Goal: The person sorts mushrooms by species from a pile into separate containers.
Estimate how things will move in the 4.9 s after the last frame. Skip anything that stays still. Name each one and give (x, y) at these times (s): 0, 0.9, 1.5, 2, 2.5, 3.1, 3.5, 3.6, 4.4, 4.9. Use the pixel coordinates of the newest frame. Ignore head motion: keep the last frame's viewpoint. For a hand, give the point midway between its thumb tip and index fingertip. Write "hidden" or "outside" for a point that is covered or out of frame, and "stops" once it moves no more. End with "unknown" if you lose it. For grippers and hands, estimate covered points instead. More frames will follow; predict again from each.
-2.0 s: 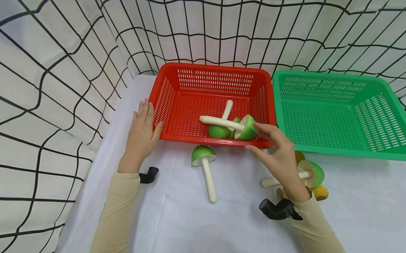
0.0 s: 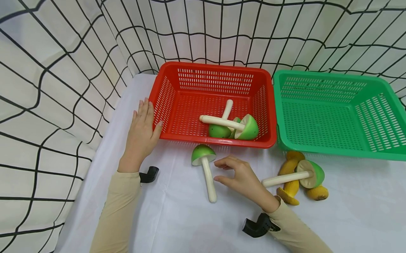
green-capped mushroom with white stem: (206, 165) (206, 166) (203, 166) (200, 165) (199, 166) (198, 165) (197, 167) (196, 166) (198, 160) (195, 151)
right hand: (207, 171) (202, 178) (201, 177) (201, 177) (201, 176) (202, 175) (201, 177) (202, 177) (206, 172) (203, 162)

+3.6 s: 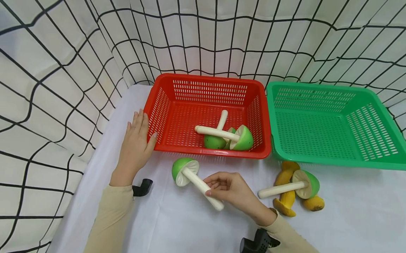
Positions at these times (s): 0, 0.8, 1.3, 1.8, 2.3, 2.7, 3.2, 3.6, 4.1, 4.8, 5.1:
green-capped mushroom with white stem: (192, 177) (193, 171) (190, 161) (186, 147) (187, 132) (185, 126) (184, 122) (183, 123) (180, 131) (191, 135) (194, 136)
right hand: (197, 187) (201, 183) (199, 172) (196, 160) (192, 145) (190, 139) (187, 133) (185, 132) (185, 131) (186, 134) (194, 138)

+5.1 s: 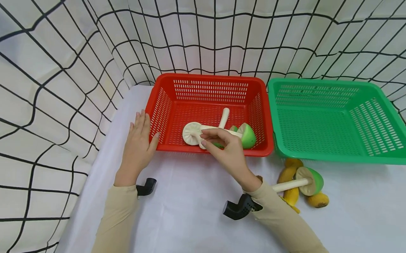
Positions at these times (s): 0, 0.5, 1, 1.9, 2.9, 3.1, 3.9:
green-capped mushroom with white stem: (301, 183) (301, 183) (301, 183) (301, 183) (302, 184) (308, 181) (316, 176)
right hand: (195, 137) (236, 149) (292, 163) (313, 174) (300, 178) (306, 178) (319, 175)

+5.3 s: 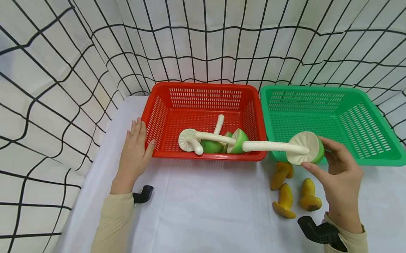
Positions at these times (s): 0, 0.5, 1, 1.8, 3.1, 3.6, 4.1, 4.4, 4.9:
green-capped mushroom with white stem: (295, 149) (292, 142) (280, 135) (263, 127) (244, 119) (240, 118) (243, 118) (230, 113) (230, 113)
right hand: (301, 150) (298, 144) (287, 137) (266, 127) (246, 117) (241, 116) (244, 114) (248, 114) (268, 120)

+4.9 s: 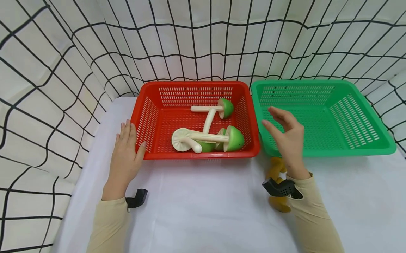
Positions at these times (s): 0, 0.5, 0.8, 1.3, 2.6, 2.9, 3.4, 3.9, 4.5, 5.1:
small yellow mushroom: (278, 202) (278, 202) (278, 202) (278, 202) (278, 202) (278, 202) (282, 195) (284, 195) (285, 193) (305, 170)
left hand: (132, 133) (133, 134) (134, 133) (134, 133) (252, 182) (269, 202) (272, 202) (274, 202) (276, 200) (293, 177)
right hand: (259, 116) (336, 127) (367, 125) (362, 120) stops

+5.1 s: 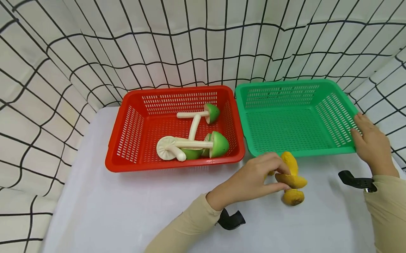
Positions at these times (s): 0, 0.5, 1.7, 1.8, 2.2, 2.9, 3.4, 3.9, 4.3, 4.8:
small yellow mushroom: (291, 172) (286, 150) (278, 143) (277, 143) (276, 143) (270, 146) (270, 134) stops
left hand: (278, 181) (272, 154) (270, 143) (270, 143) (270, 143) (269, 141) (269, 154) (276, 175) (260, 177) (250, 174)

